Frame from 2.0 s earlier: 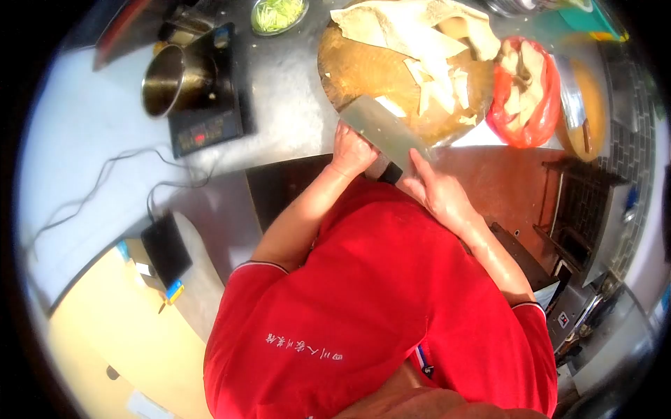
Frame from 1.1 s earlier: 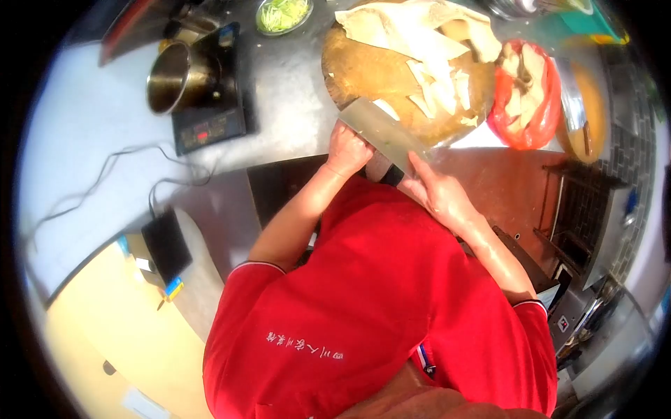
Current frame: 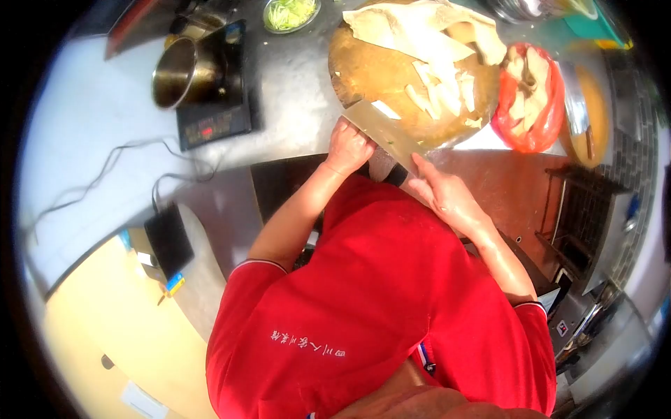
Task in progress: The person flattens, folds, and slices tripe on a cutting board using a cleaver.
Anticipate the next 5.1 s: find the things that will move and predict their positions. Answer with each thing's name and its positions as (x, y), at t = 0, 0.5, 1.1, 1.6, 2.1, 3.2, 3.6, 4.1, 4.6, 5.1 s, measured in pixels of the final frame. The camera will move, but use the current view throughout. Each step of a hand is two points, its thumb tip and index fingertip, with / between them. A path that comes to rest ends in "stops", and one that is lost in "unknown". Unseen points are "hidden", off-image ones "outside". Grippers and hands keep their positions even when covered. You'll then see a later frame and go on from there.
steel cleaver with wooden handle: (386, 133) (409, 130) (375, 121) (449, 114) (463, 102) (385, 90) (390, 89) (389, 63) (390, 78) (389, 78)
wide flat piece of tripe: (435, 47) (435, 47) (435, 47) (435, 47) (432, 43) (405, 75) (407, 71) (382, 122) (378, 127) (375, 129)
left hand: (377, 131)/(379, 117) (373, 132)/(377, 118) (371, 132)/(375, 118) (390, 85)/(400, 71) (402, 45)/(393, 36) (371, 119)/(386, 105) (381, 121)/(393, 104) (380, 118)/(391, 100) stops
right hand: (411, 182)/(416, 155) (435, 164)/(434, 149) (407, 158)/(409, 151) (462, 167)/(453, 154) (466, 145)/(456, 138) (377, 137)/(403, 118) (381, 136)/(408, 118) (389, 104)/(408, 90) (392, 125)/(413, 110) (385, 122)/(410, 103)

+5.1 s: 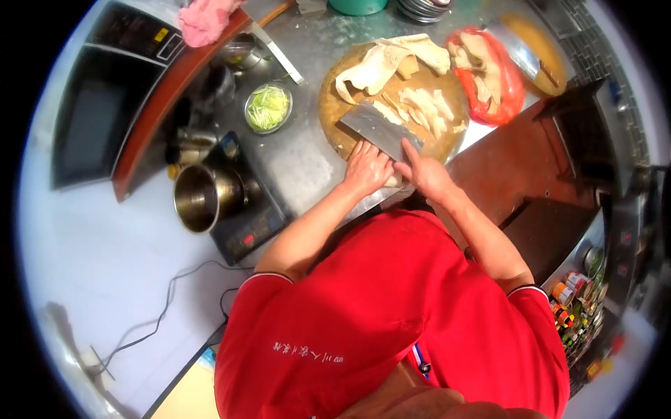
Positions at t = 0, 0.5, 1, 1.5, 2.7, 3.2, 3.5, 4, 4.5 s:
steel cleaver with wooden handle: (381, 131) (383, 128) (410, 113) (396, 155) (394, 153) (364, 126) (390, 120) (391, 148) (379, 110)
wide flat piece of tripe: (391, 176) (394, 176) (389, 148) (386, 127) (387, 127) (394, 169) (390, 148) (395, 176) (388, 148)
right hand: (397, 167)/(406, 141) (399, 163)/(407, 140) (425, 141)/(423, 143) (415, 194)/(422, 167) (417, 190)/(421, 162) (391, 153)/(392, 128) (418, 149)/(418, 134) (416, 181)/(419, 155) (405, 135)/(406, 128)

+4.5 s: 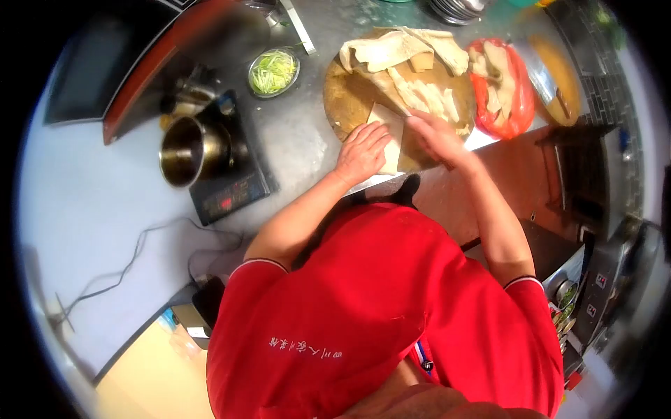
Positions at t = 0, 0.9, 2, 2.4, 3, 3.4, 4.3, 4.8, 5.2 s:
steel cleaver with wooden handle: (386, 94) (361, 111) (368, 116) (391, 129) (392, 113) (389, 151) (400, 143) (422, 105) (392, 155)
wide flat piece of tripe: (387, 134) (388, 159) (390, 161) (390, 158) (383, 136) (383, 123) (391, 161) (383, 140) (385, 127)
left hand: (382, 149)/(388, 137) (378, 151)/(382, 143) (384, 153)/(384, 142) (385, 156)/(386, 144) (391, 162)/(390, 147) (391, 164)/(389, 147) (385, 160)/(387, 145) (385, 158)/(388, 146) (390, 163)/(388, 146)
right hand: (407, 125)/(409, 119) (390, 136)/(391, 114) (399, 141)/(401, 120) (418, 162)/(422, 141) (417, 148)/(419, 129) (410, 190)/(416, 162) (417, 178)/(424, 154) (434, 135)/(428, 138) (410, 193)/(418, 167)

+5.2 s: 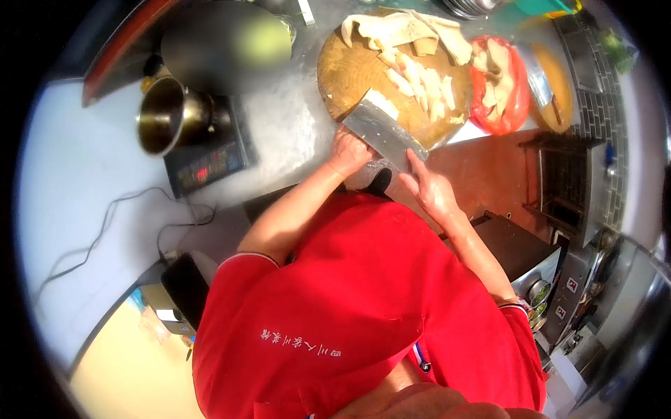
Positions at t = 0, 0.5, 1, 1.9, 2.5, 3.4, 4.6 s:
steel cleaver with wooden handle: (385, 134) (367, 98) (383, 137) (421, 86) (407, 92) (372, 106) (382, 104)
wide flat piece of tripe: (380, 105) (378, 126) (375, 109) (370, 127) (379, 111) (380, 90) (372, 124)
left hand: (381, 143)/(381, 125) (375, 136)/(379, 125) (378, 139)/(381, 124) (368, 137)/(347, 130) (370, 109)/(363, 100) (378, 132)/(379, 117) (373, 131)/(376, 117)
right hand: (400, 175)/(410, 149) (400, 122)/(401, 111) (402, 179)/(409, 154) (437, 120)/(427, 120) (427, 132)/(424, 120) (384, 145)/(398, 121) (400, 141)/(408, 125)

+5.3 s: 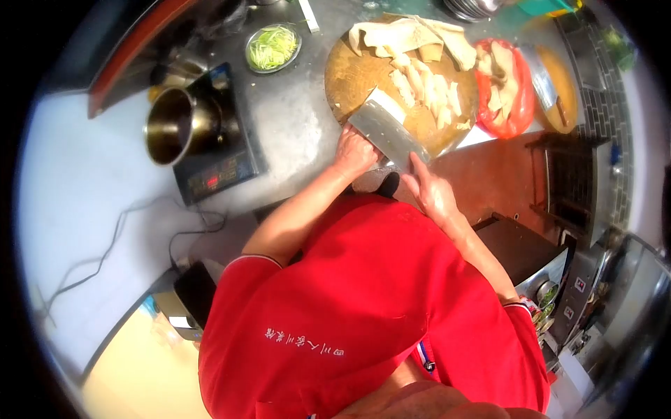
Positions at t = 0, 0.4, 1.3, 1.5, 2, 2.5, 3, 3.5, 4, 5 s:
steel cleaver with wooden handle: (389, 135) (356, 94) (353, 102) (381, 112) (379, 137) (392, 97) (373, 123) (430, 103) (413, 111) (399, 127)
wide flat piece of tripe: (385, 106) (375, 128) (368, 130) (377, 125) (378, 115) (377, 128) (378, 143) (380, 122) (398, 122) (405, 114)
left hand: (386, 143)/(388, 125) (384, 139)/(384, 125) (386, 145)/(387, 130) (384, 145)/(386, 133) (382, 149)/(384, 133) (382, 151)/(383, 137) (384, 157)/(383, 137) (374, 141)/(380, 128) (397, 155)/(401, 137) (391, 150)/(395, 140)
right hand: (403, 177)/(414, 152) (383, 126)/(388, 106) (381, 136)/(386, 116) (412, 139)/(414, 130) (400, 176)/(408, 152) (410, 130)/(409, 127) (402, 156)/(407, 141) (447, 138)/(441, 132) (429, 154)/(436, 135) (423, 162)/(430, 138)

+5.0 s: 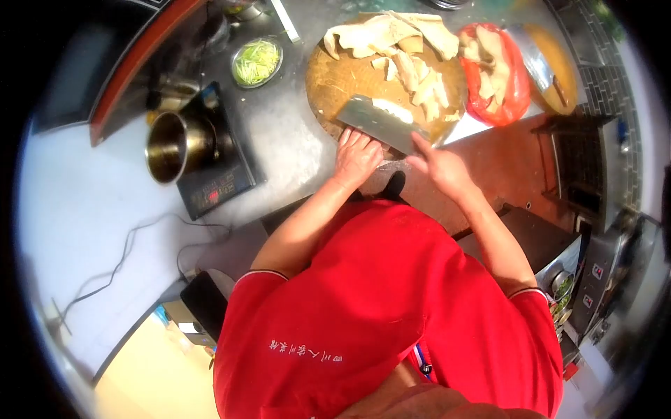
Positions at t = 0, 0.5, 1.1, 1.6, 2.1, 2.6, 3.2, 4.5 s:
steel cleaver with wooden handle: (382, 126) (387, 131) (367, 128) (376, 146) (364, 133) (386, 135) (373, 143) (348, 127)
wide flat piece of tripe: (388, 112) (375, 139) (382, 116) (376, 124) (379, 122) (370, 134) (378, 126) (363, 132)
left hand: (378, 150)/(380, 139) (379, 151)/(381, 137) (375, 150)/(377, 139) (374, 154)/(377, 142) (371, 155)/(373, 147) (370, 157)/(375, 146) (364, 158)/(370, 146) (365, 156)/(367, 148)
right hand: (409, 159)/(416, 134) (425, 170)/(428, 147) (401, 159)/(405, 135) (409, 183)/(414, 158) (399, 166)/(404, 142) (423, 175)/(424, 154) (403, 176)/(409, 151) (383, 159)/(387, 141)

